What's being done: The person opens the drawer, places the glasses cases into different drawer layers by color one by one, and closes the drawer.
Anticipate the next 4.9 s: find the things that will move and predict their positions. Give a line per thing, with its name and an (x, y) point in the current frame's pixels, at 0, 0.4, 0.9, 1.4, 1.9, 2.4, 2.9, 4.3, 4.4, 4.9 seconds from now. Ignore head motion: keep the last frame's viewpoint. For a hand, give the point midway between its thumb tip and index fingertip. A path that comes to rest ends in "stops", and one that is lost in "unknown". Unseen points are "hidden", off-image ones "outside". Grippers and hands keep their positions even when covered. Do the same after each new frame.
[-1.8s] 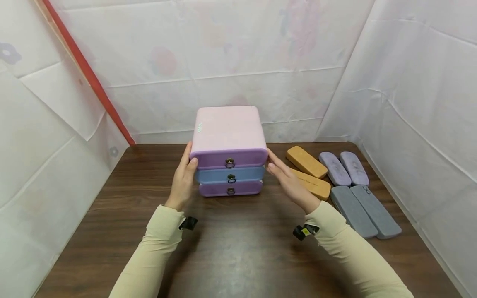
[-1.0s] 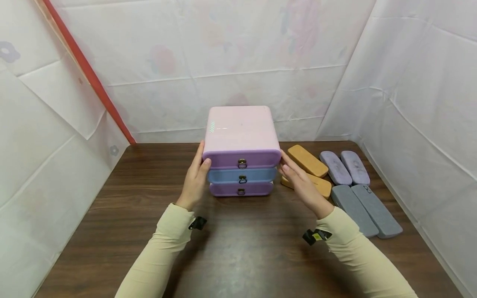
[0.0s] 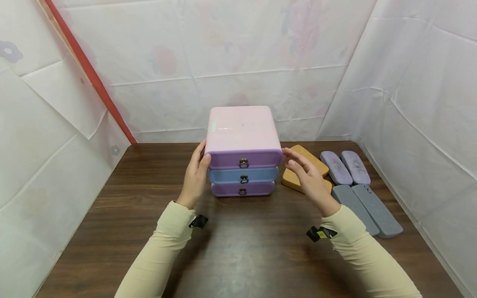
purple drawer with ring pull: (244, 161) (244, 161) (244, 161) (244, 161) (244, 161) (244, 160) (244, 163) (246, 173) (246, 174) (247, 178)
right hand: (281, 154) (279, 154) (257, 161) (245, 165) (238, 169) (234, 171) (235, 175) (240, 193) (240, 193) (240, 200)

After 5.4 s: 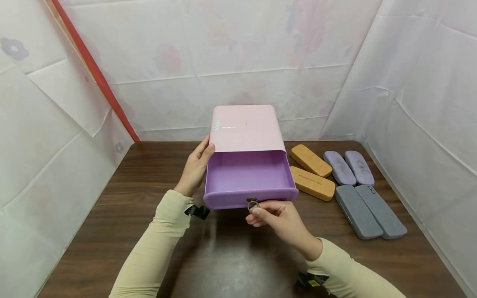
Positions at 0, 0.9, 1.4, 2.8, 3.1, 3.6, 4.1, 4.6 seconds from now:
right hand: (245, 213) (245, 224) (245, 225) (286, 208) (301, 175) (298, 169) (298, 183) (302, 184)

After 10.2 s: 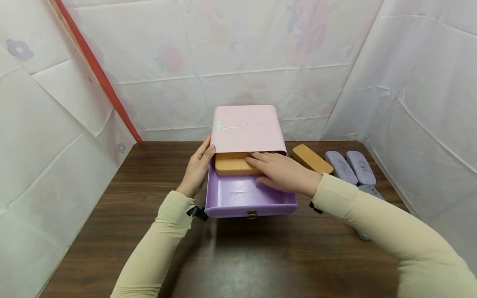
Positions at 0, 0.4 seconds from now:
right hand: (245, 170) (257, 165)

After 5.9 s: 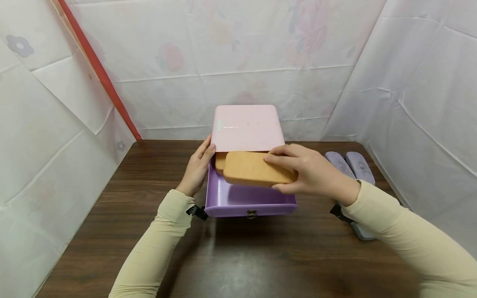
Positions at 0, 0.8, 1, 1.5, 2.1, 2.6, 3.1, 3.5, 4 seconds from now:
yellow glasses case: (259, 168) (250, 185) stops
right hand: (263, 174) (251, 188) (250, 189) (249, 190) (251, 193) (252, 191) (265, 180) (267, 201) (257, 224)

